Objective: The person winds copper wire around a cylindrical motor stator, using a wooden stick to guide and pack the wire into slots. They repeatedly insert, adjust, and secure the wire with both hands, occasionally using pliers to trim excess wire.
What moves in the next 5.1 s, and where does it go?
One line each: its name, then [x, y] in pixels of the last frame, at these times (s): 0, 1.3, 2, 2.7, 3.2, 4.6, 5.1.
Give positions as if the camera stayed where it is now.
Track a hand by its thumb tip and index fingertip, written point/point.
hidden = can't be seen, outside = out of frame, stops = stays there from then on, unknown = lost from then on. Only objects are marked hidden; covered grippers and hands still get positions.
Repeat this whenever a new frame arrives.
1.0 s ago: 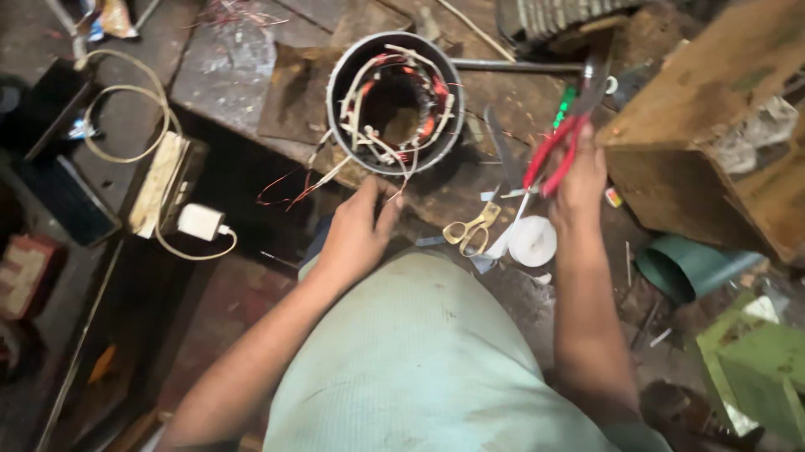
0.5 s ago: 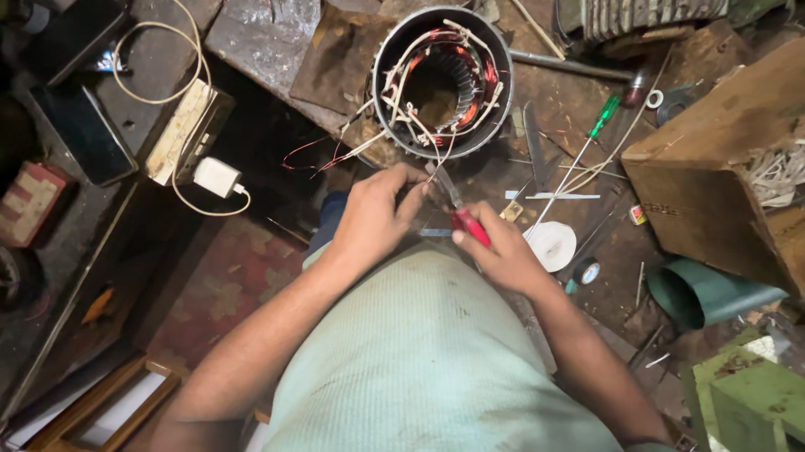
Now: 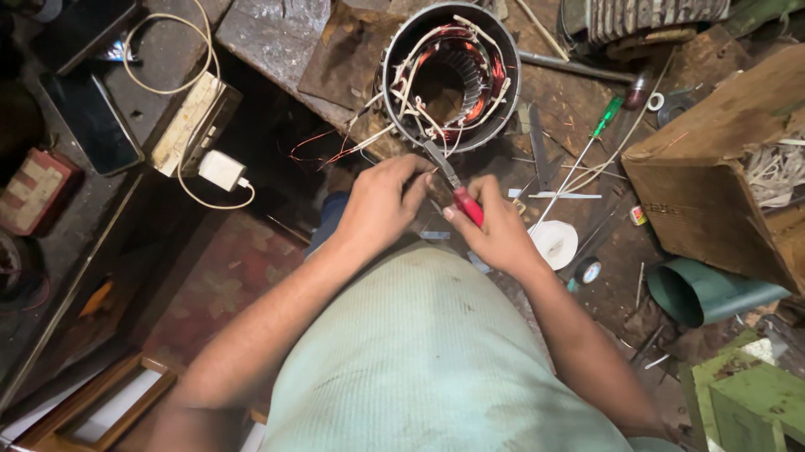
red-handled pliers: [458, 187] [442, 255] [431, 250] [447, 221] [449, 249] [534, 200] [543, 199]
left hand: [430, 180]/[429, 170] [463, 166]/[457, 143] [473, 168]/[459, 153] [472, 163]/[459, 151] [475, 161]/[461, 150] [446, 165]/[450, 144] [442, 162]/[445, 136]
right hand: [451, 210]/[473, 194] [423, 266]/[444, 271] [398, 261]/[445, 229] [424, 240]/[463, 223] [431, 255]/[448, 263] [512, 212]/[544, 203] [476, 162]/[483, 130]

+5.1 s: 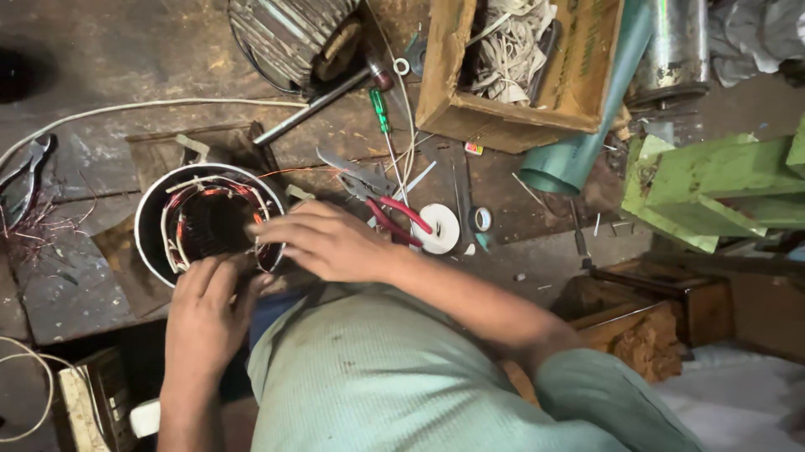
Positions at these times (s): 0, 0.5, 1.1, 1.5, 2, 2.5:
left hand: [267, 280]/[248, 263] [266, 278]/[250, 264] [258, 276]/[241, 268] [252, 267]/[245, 262] [255, 268]/[244, 265] [247, 272]/[230, 266]
right hand: [291, 255]/[265, 237] [276, 261]/[258, 255] [274, 256]/[261, 252] [278, 242]/[270, 244] [273, 247]/[270, 245] [266, 252]/[263, 244]

